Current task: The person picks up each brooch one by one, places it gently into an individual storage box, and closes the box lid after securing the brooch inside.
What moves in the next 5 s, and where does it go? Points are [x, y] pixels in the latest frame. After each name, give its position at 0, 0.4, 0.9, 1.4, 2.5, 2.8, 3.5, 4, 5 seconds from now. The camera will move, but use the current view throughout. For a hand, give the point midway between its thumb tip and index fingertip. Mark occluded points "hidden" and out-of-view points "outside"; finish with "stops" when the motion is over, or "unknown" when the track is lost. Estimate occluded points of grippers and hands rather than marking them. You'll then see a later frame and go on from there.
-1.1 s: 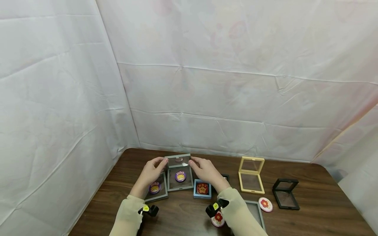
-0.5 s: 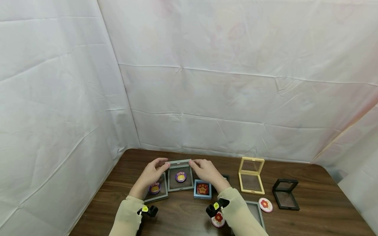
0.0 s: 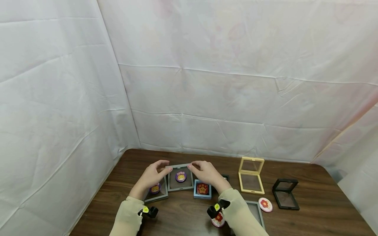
left hand: [169, 166] [170, 169] [171, 174] [171, 175] stops
right hand: [188, 166] [188, 168] [189, 175] [189, 180] [187, 177] stops

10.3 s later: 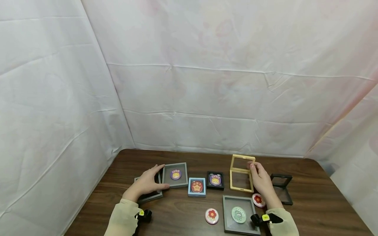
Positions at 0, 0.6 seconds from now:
left hand: [165, 176] [173, 170]

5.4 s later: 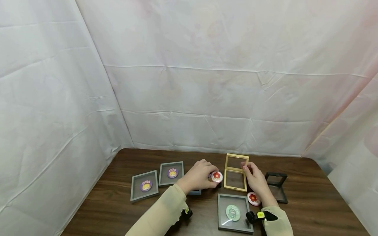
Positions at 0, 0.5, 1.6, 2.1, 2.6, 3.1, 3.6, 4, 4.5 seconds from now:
white round brooch with red flower: [217, 177] [224, 175] [233, 178] stops
left hand: [217, 180] [225, 178] [235, 180] [235, 180] [236, 180] [236, 180] [234, 179] [226, 170] [226, 160]

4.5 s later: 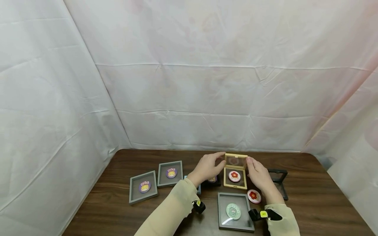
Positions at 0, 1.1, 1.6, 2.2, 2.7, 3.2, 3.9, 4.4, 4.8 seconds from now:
yellow display box: [236, 170] [235, 177] stops
left hand: [226, 158] [226, 175] [225, 182] [226, 175] stops
right hand: [249, 158] [243, 175] [240, 181] stops

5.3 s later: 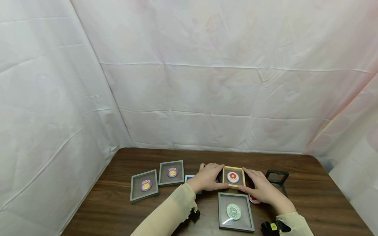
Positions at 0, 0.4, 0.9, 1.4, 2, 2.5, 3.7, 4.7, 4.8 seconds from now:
empty black display box: [278, 182] [278, 182] [278, 182] [278, 182] [277, 185] [274, 183] [269, 180] stops
left hand: [227, 177] [227, 176] [227, 177] [227, 176] [227, 176] [227, 176] [248, 183] [257, 198] [257, 198]
right hand: [240, 179] [241, 180] [254, 189] [275, 193] [286, 180] [281, 180] [276, 177] stops

